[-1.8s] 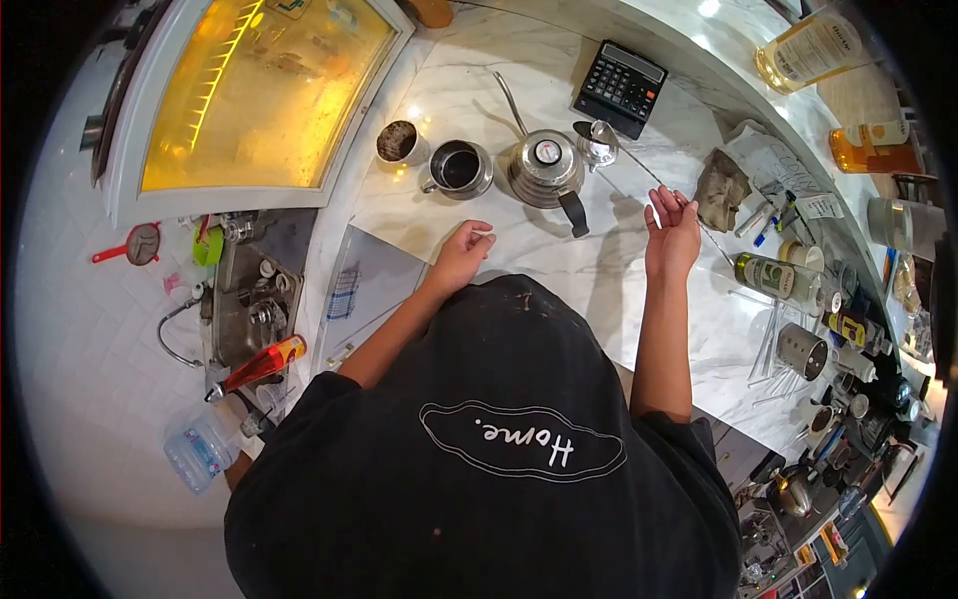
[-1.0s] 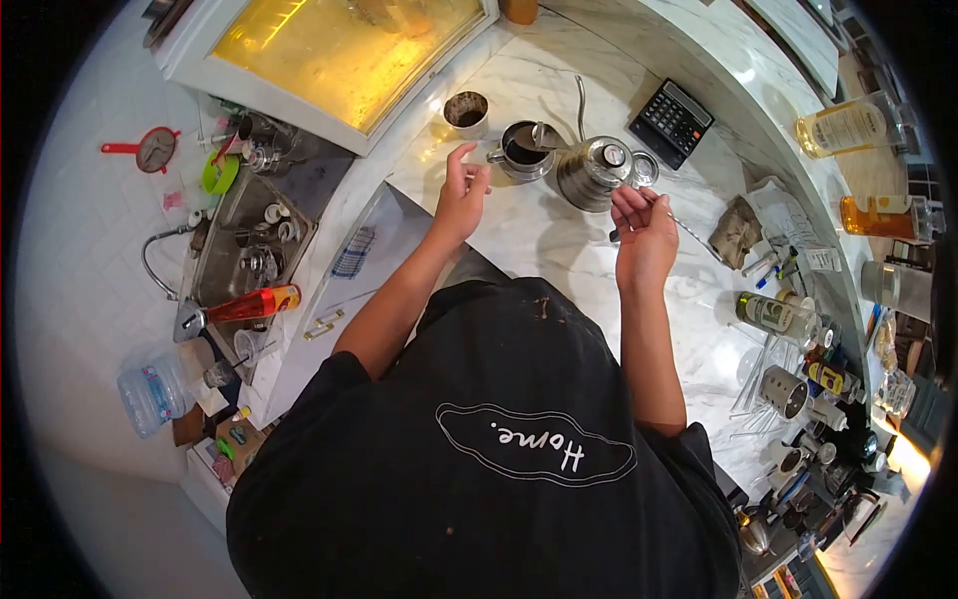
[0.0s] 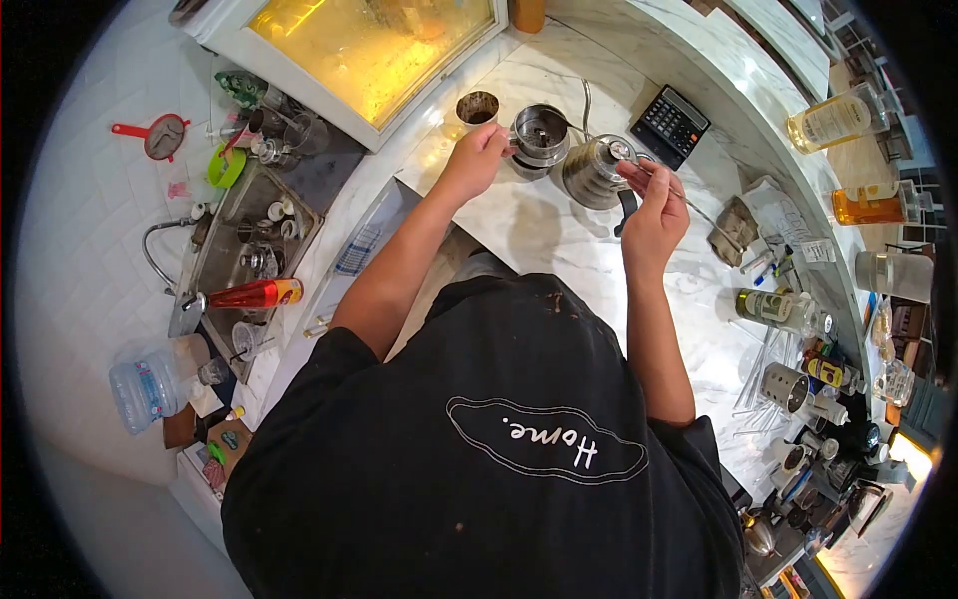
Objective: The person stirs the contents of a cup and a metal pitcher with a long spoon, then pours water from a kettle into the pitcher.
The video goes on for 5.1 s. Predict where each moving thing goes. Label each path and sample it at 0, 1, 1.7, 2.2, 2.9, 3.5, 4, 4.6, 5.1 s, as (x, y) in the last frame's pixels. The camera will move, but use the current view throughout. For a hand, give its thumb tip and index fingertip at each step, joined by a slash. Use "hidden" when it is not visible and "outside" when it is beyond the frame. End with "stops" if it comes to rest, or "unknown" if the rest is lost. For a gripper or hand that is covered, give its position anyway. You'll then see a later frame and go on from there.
long metal bar spoon: (641, 169) (639, 187) (680, 206) (657, 175) (629, 229) (635, 236) (592, 223) (547, 163) (553, 162)
paper cup of coffee grounds: (477, 111) (477, 111) (476, 113) (476, 106) (521, 162) (534, 172) (515, 155) (480, 103) (473, 118)
left hand: (506, 132)/(509, 144) (504, 145)/(507, 156) (478, 146)/(445, 114) (497, 128)/(464, 91) (552, 193)/(512, 128) (566, 202)/(524, 135) (537, 196)/(525, 123) (500, 152)/(510, 83) (480, 161)/(507, 110)
right hand: (661, 171)/(635, 161) (665, 191)/(642, 180) (713, 230)/(692, 215) (694, 194)/(668, 180) (632, 226)/(616, 215) (632, 223)/(617, 218) (575, 219)/(575, 207) (549, 153)/(534, 155) (570, 155)/(535, 157)

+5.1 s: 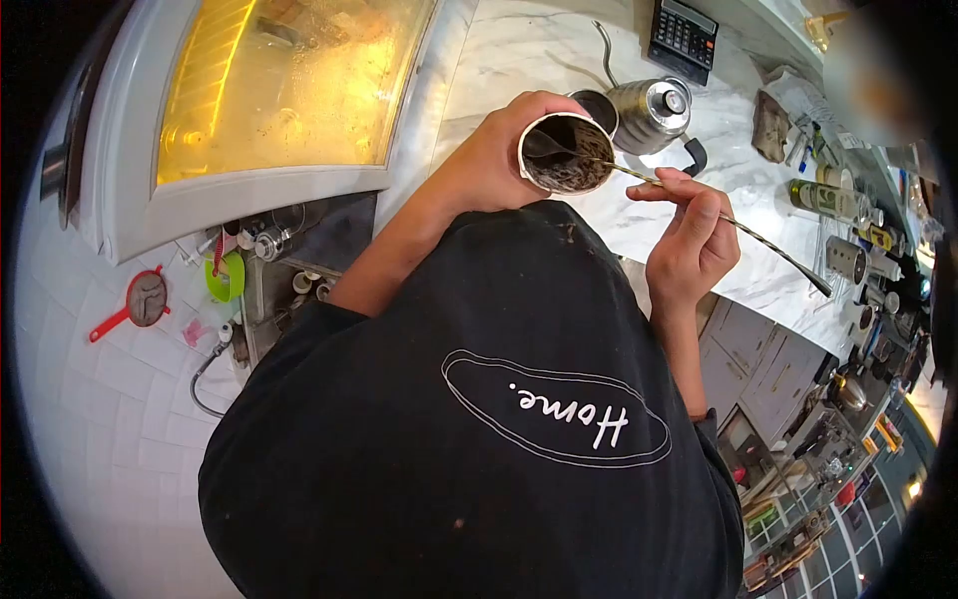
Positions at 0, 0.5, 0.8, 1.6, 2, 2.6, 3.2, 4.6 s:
long metal bar spoon: (686, 195) (661, 175) (715, 192) (710, 172) (694, 174) (658, 159) (654, 148) (683, 154)
paper cup of coffee grounds: (566, 154) (546, 138) (530, 127) (515, 113) (540, 120) (529, 114) (529, 111) (537, 120)
left hand: (574, 191)/(585, 119) (552, 175)/(566, 106) (523, 154)/(535, 96) (523, 145)/(513, 83) (541, 156)/(549, 88) (535, 145)/(541, 74) (541, 147)/(537, 70) (539, 152)/(547, 90)
right hand: (708, 190)/(653, 183) (717, 187)/(675, 173) (772, 224)/(735, 203) (749, 193)/(721, 175) (750, 202)/(714, 178) (648, 141)/(627, 143) (634, 120)/(606, 128) (740, 164)/(703, 154)

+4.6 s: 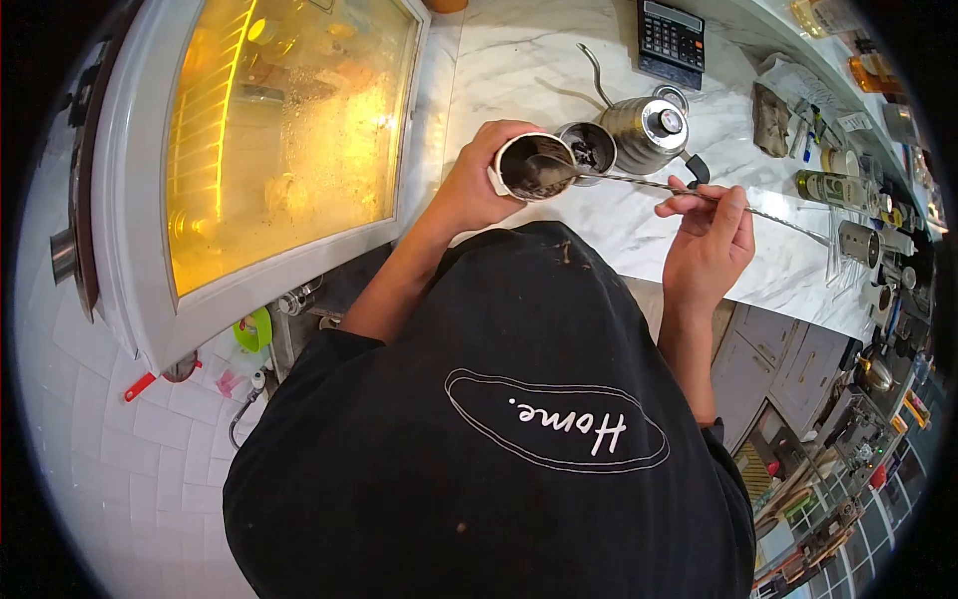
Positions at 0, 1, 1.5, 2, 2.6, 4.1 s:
long metal bar spoon: (681, 192) (700, 192) (698, 195) (692, 190) (700, 195) (669, 221)
paper cup of coffee grounds: (533, 168) (507, 157) (509, 161) (519, 157) (533, 152) (545, 179)
left hand: (539, 199)/(539, 136) (510, 185)/(504, 129) (515, 188)/(505, 131) unknown
right hand: (739, 195)/(702, 188) (716, 196)/(693, 187) (713, 197)/(689, 187) (711, 190)/(689, 183) (749, 210)/(720, 196) (664, 208)/(643, 199)

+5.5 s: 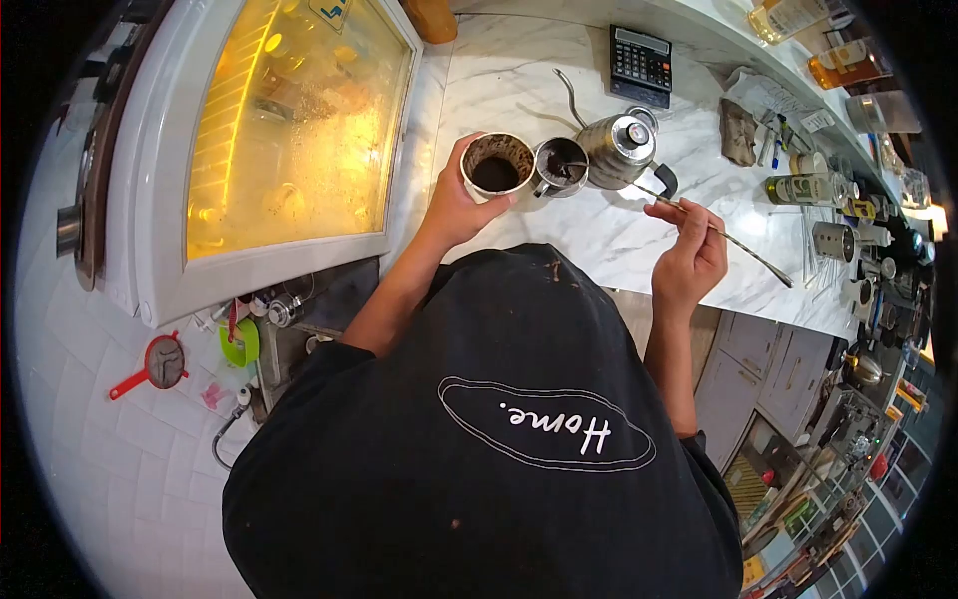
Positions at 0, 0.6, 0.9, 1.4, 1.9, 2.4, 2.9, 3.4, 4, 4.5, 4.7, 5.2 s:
long metal bar spoon: (681, 208) (653, 62) outside (525, 12) (511, 13) outside outside (524, 0) outside outside (523, 0) outside
paper cup of coffee grounds: (497, 166) (561, 96) (532, 61) (515, 77) (519, 76) (509, 57) stops
left hand: (513, 196)/(489, 137) (564, 134)/(538, 67) (544, 92)/(517, 44) (526, 100)/(503, 67) (527, 103)/(496, 69) (515, 83)/(487, 55) (497, 112)/(472, 85) (494, 141)/(477, 118) stops
right hand: (698, 208)/(679, 202) (698, 31)/(679, 42) outside/(585, 3) (522, 11)/(530, 17) (516, 12)/(519, 13) (519, 8)/(526, 15) (522, 8)/(525, 12) (516, 10)/(520, 12) (512, 3)/(514, 9) (506, 10)/(511, 15) stops

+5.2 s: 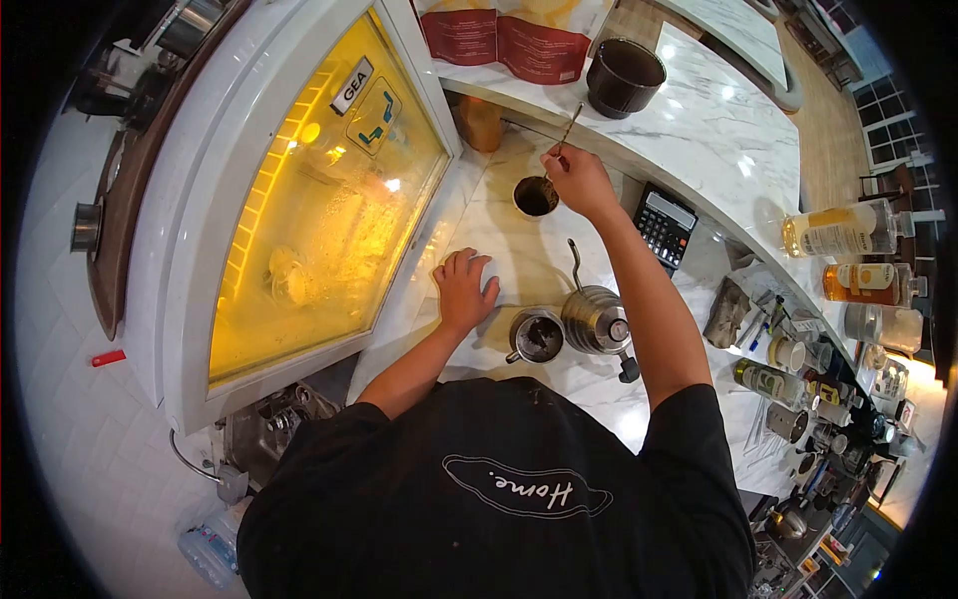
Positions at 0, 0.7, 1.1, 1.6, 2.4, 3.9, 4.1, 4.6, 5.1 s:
long metal bar spoon: (560, 150) (560, 150) (562, 151) (557, 147) (481, 129) (471, 126) stops
paper cup of coffee grounds: (536, 198) (536, 198) (536, 198) (536, 198) (471, 188) stops
steel gooseneck kettle: (597, 320) (597, 320) (597, 320) (597, 320) (597, 320) (597, 320) (602, 329) (651, 392) (644, 414)
left hand: (494, 282)/(488, 258) (494, 281)/(487, 259) (494, 283)/(487, 259) (502, 269)/(488, 241) (479, 213)/(446, 193) (476, 342)/(468, 322) stops
right hand: (546, 158)/(551, 162) (544, 164)/(553, 162) (549, 163)/(559, 161) (546, 157)/(551, 163) (468, 135)/(475, 141) (614, 363)/(616, 368) (622, 368)/(622, 382) (670, 431)/(682, 439) (652, 453)/(672, 459)

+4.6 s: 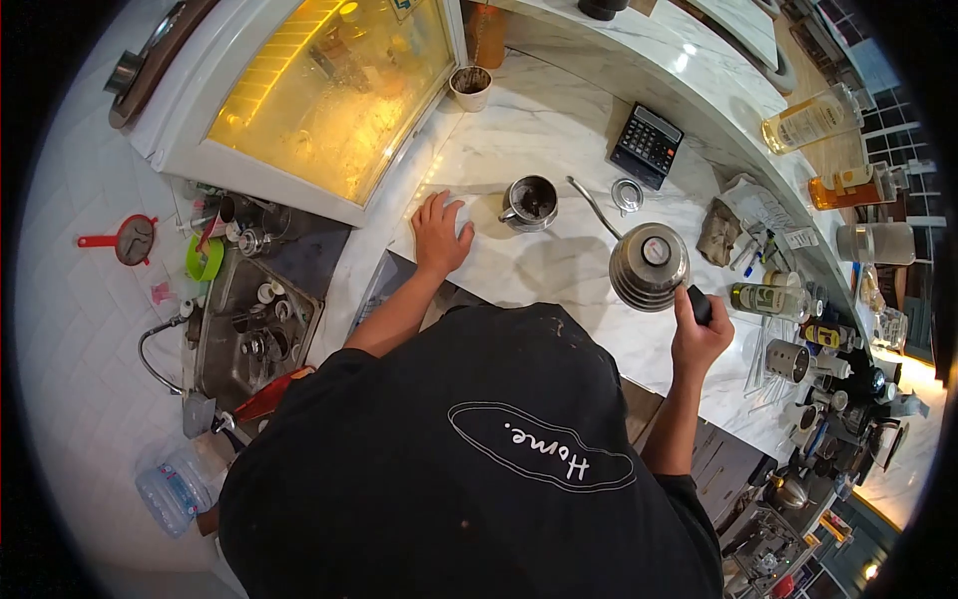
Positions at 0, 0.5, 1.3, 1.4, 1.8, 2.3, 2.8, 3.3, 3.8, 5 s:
steel gooseneck kettle: (650, 267) (645, 279) (663, 289) (659, 288) (663, 278) (658, 286) (670, 288) (660, 279) (646, 275) (622, 254)
right hand: (677, 290)/(690, 303) (661, 303)/(684, 311) (681, 313)/(703, 324) (677, 313)/(701, 322) (680, 304)/(702, 314) (679, 309)/(702, 318) (687, 310)/(709, 318) (675, 300)/(698, 307) (660, 296)/(684, 298) (670, 275)/(669, 283)

